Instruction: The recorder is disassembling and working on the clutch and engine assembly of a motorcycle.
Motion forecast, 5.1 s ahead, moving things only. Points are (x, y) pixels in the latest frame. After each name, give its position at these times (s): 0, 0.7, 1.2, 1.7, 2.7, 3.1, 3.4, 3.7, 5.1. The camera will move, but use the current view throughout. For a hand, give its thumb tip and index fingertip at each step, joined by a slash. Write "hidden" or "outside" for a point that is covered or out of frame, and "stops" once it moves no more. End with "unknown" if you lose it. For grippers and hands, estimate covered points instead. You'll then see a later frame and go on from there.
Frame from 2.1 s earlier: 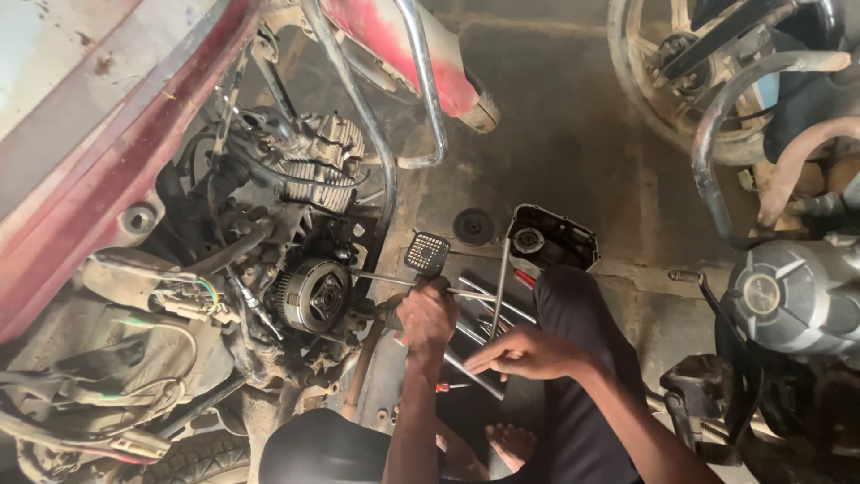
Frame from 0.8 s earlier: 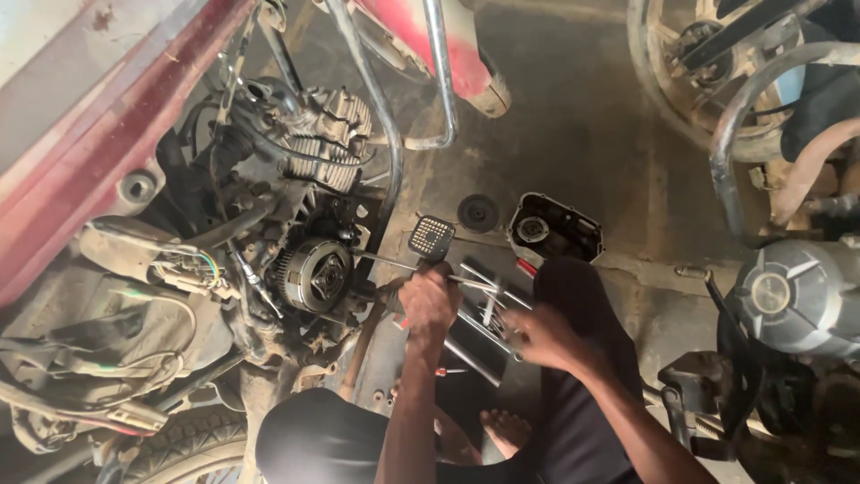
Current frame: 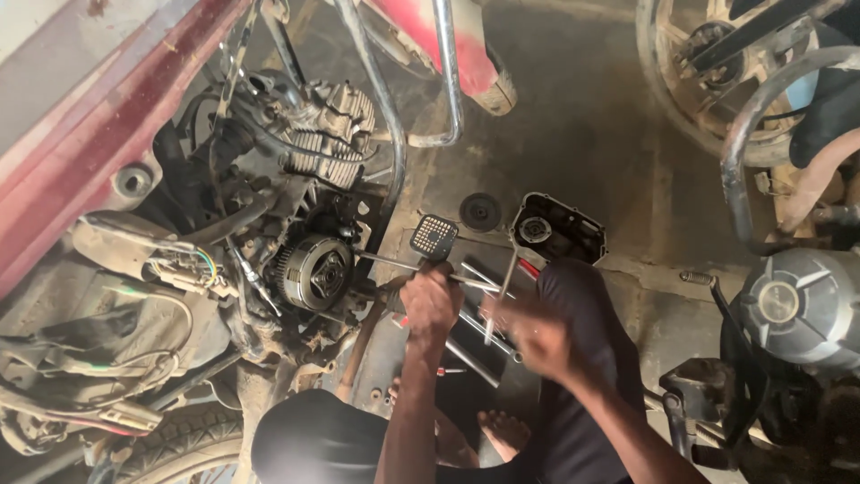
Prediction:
steel T-handle socket wrench: (438, 274) (439, 280) (435, 273) (440, 277) (458, 284) (457, 284) (454, 285) (454, 285) (450, 296)
left hand: (455, 286)/(448, 273) (447, 282)/(436, 281) (480, 291)/(447, 279) (489, 298)/(448, 278) (479, 302)/(460, 299) (479, 301)/(479, 283) (480, 303)/(471, 292) (474, 310)/(474, 288) (483, 322)/(488, 306)
right hand: (507, 311)/(491, 300) (380, 230)/(393, 228) (358, 242)/(362, 247) (361, 246)/(366, 247) (515, 251)/(516, 254) (480, 296)/(482, 295) (467, 303)/(467, 306) (468, 294)/(463, 299) (546, 368)/(513, 307)

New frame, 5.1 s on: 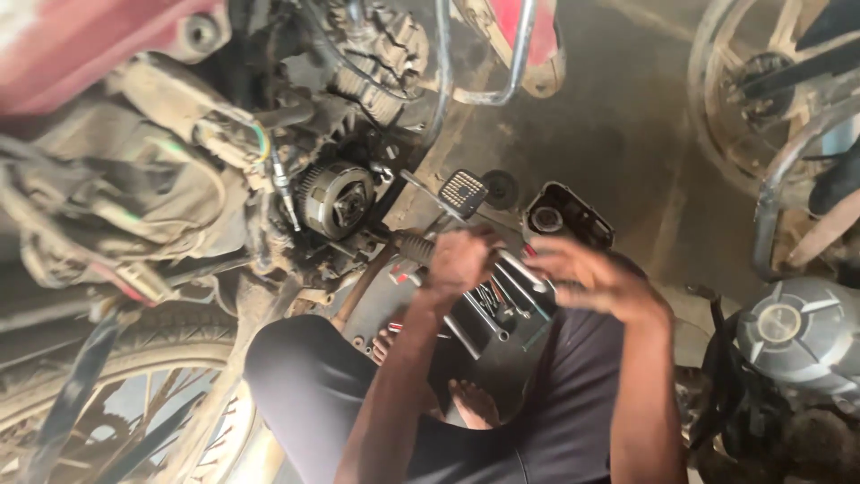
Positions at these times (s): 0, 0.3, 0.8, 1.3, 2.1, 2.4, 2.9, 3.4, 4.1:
steel T-handle socket wrench: (470, 229) (516, 249) (478, 280) (444, 281) (443, 286) (434, 287) (412, 286) (416, 284) (438, 279)
left hand: (496, 258)/(504, 244) (544, 267)/(544, 248) (324, 237)/(334, 242) (334, 256)/(333, 243) (334, 252)/(343, 238) (362, 255)/(373, 254) (512, 254)/(495, 238) (506, 259)/(498, 289) (343, 282)/(347, 273)
right hand: (558, 293)/(534, 240) (578, 274)/(568, 262) (550, 294)/(549, 306) (505, 304)/(485, 307) (500, 310)/(501, 343) (485, 314)/(466, 306) (484, 321)/(476, 313) (449, 330)/(452, 314) (469, 304)/(469, 319)

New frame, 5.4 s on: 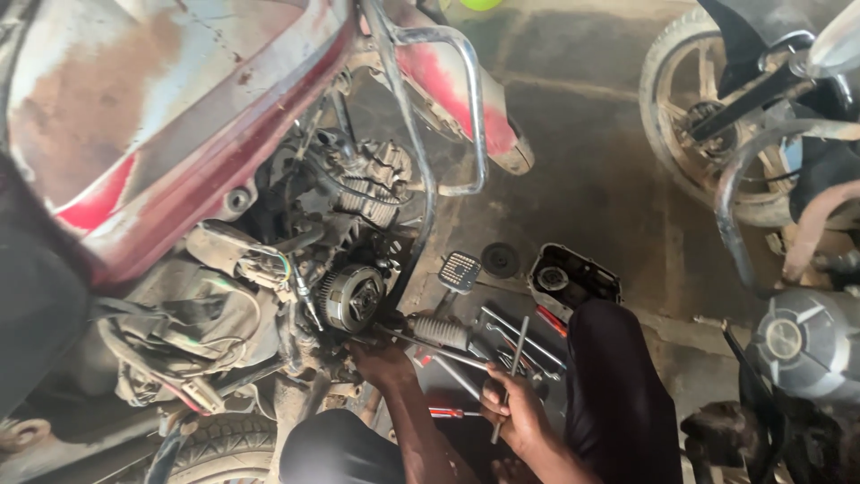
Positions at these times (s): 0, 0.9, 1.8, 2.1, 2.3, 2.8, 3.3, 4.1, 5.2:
left hand: (345, 345)/(355, 322) (346, 348)/(359, 325) (553, 339)/(540, 330) (551, 321)/(504, 310) (527, 314)/(524, 312) (470, 387)/(488, 416) (476, 384)/(490, 398) (451, 348)/(469, 340) (437, 343)/(438, 331)
right hand: (495, 369)/(490, 368) (492, 367)/(464, 369) unknown

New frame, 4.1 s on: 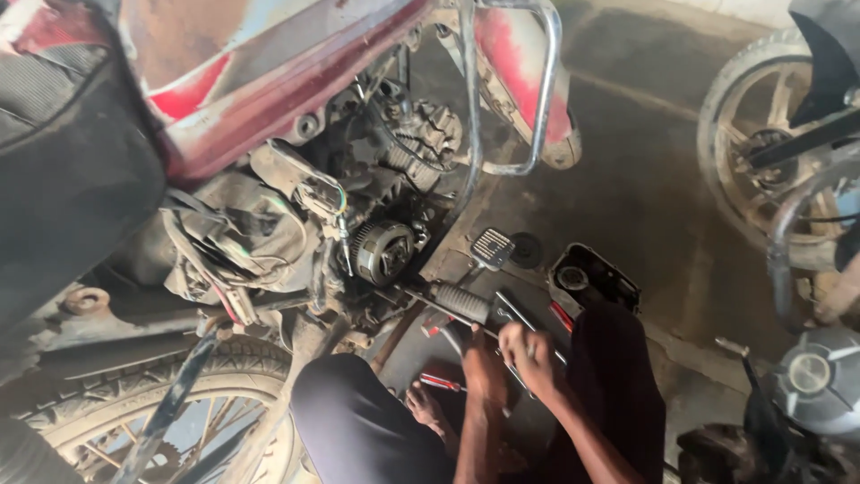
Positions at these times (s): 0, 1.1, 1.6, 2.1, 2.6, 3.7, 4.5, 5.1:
left hand: (474, 329)/(492, 325) (462, 321)/(464, 310) (468, 320)/(461, 307) (471, 320)/(469, 307) (467, 320)/(473, 311) stops
right hand: (513, 331)/(512, 356) (542, 302)/(524, 316) (545, 297)/(527, 310) (547, 342)/(536, 337) (530, 344)/(510, 353) (534, 353)/(520, 351) (543, 353)/(509, 372) (529, 367)/(528, 357)

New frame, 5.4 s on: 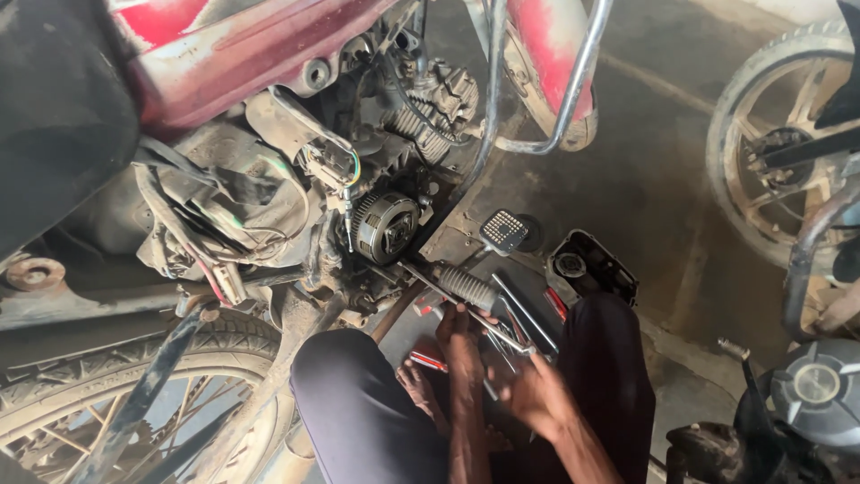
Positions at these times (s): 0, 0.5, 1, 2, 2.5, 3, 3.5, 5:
right hand: (533, 350)/(503, 357) (524, 356)/(524, 346) (514, 351)/(509, 337) (530, 355)/(524, 356) (510, 353)/(512, 324) (522, 345)/(494, 353) (532, 355)/(521, 361) (514, 354)/(513, 343)

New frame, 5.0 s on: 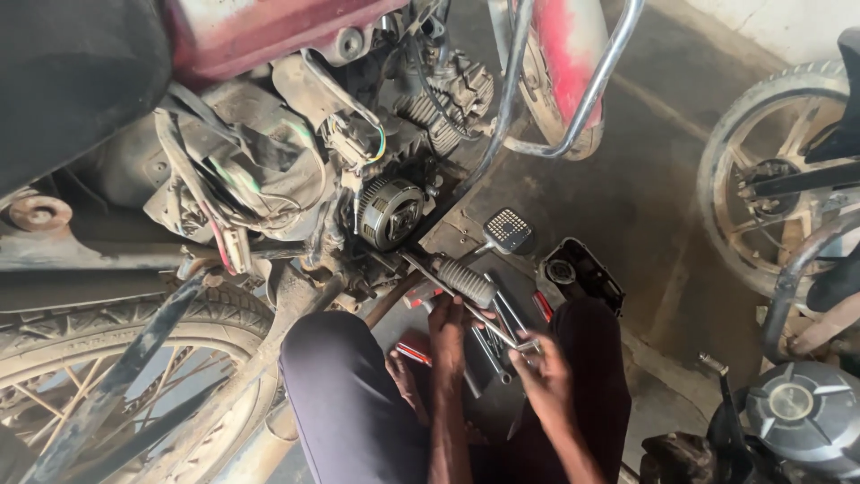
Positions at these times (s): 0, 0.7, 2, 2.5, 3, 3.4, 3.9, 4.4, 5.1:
right hand: (515, 352)/(515, 342) (525, 355)/(525, 335) (517, 357)/(525, 340) (505, 352)/(504, 338) (504, 349)/(506, 327) (525, 351)/(510, 350) (519, 356)/(523, 339) (505, 366)/(494, 359) (493, 389)/(479, 379)

